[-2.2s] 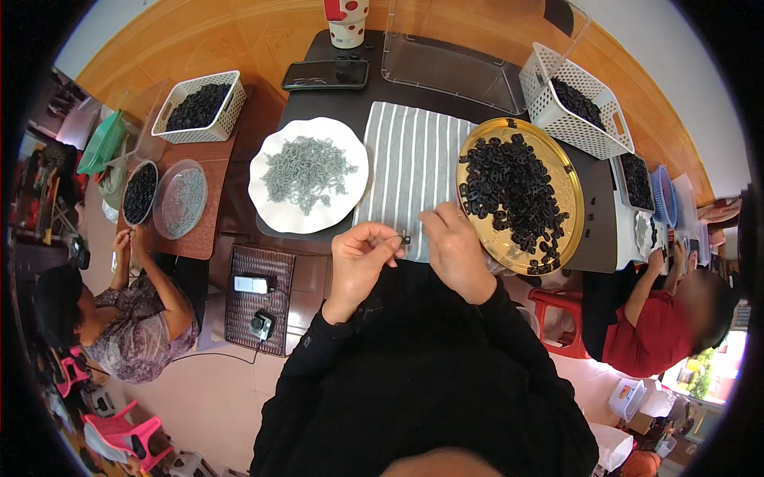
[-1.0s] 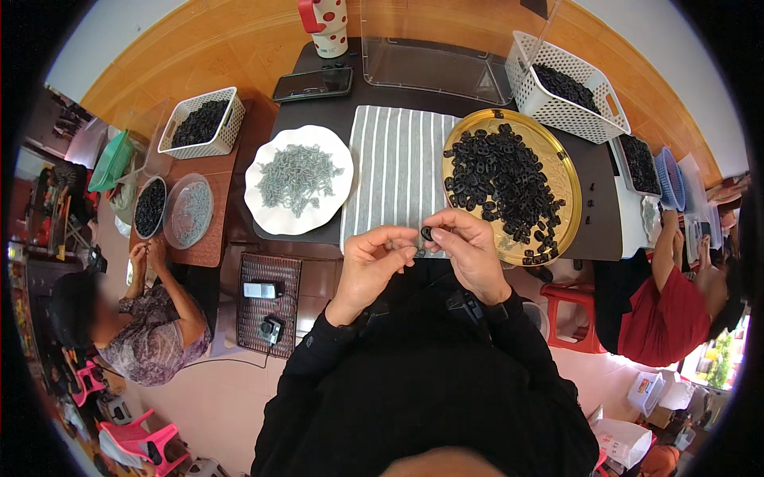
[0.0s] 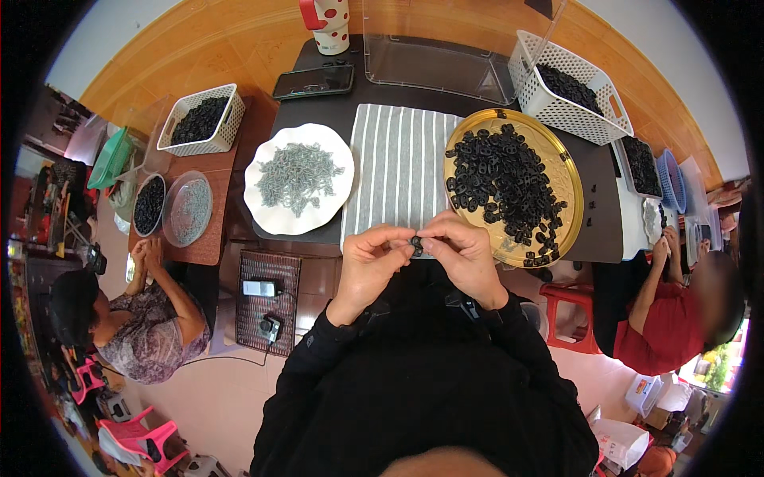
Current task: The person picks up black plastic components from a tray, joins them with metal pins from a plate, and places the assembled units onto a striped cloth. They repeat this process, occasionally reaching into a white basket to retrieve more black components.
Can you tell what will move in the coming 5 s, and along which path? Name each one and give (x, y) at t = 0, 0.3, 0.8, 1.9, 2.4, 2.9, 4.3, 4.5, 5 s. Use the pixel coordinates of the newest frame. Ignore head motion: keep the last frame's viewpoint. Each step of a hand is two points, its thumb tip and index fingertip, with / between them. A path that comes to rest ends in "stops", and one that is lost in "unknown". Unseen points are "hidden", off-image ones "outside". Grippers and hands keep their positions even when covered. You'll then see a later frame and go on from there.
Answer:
left hand: (409, 250)/(414, 231) (409, 247)/(410, 228) (412, 251)/(416, 232) (415, 244)/(417, 221) (426, 250)/(431, 233) (456, 249)/(460, 237) (468, 208)/(474, 198) (470, 206)/(475, 200) (475, 201)/(478, 197)
right hand: (427, 241)/(420, 233) (421, 246)/(416, 232) (423, 255)/(421, 233) (582, 112)/(579, 104) (493, 221)/(496, 212) (494, 230)/(497, 224) (504, 225)/(496, 216) (509, 227)/(504, 223) (503, 229)/(503, 226)

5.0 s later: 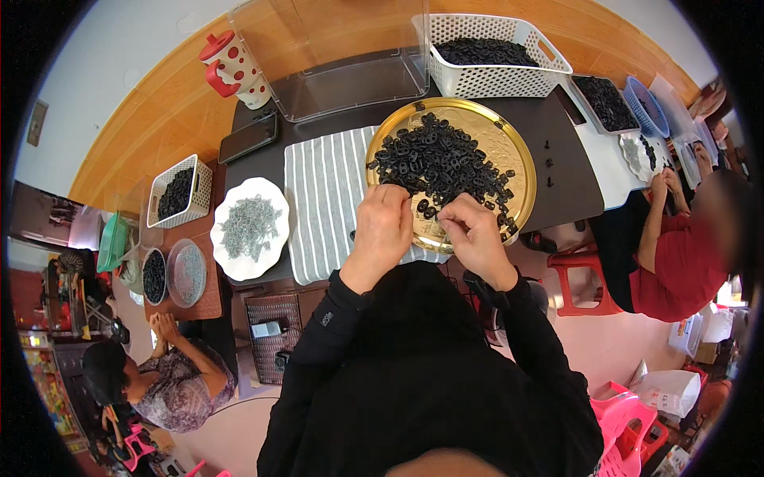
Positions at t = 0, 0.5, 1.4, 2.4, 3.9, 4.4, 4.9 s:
small black plastic clip: hidden (401, 222) (390, 241) (381, 246) (333, 254) (328, 256) (343, 247)
left hand: (406, 203)/(407, 198) (398, 225)/(400, 212) (384, 243)/(386, 234) (375, 245)/(377, 235) (329, 257)/(328, 244) (324, 259)/(323, 246) (340, 249)/(340, 237)
right hand: (447, 221)/(444, 218) (435, 230)/(430, 220) (402, 241)/(393, 227) (388, 244)/(386, 239) (361, 254)/(358, 247) (349, 250)/(350, 247) (367, 242)/(359, 235)

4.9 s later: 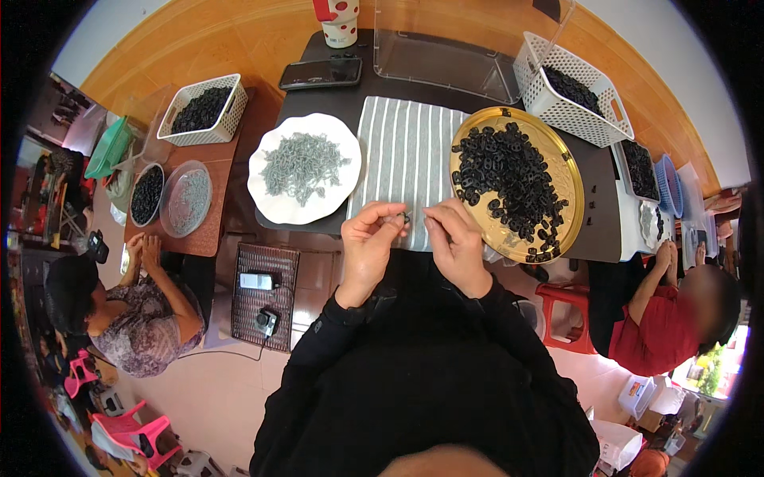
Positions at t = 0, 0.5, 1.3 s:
left hand: (401, 219)/(406, 207) (399, 219)/(404, 205) (387, 217)/(390, 205)
right hand: (432, 220)/(428, 211) (433, 285)/(427, 276) (463, 217)/(459, 203)

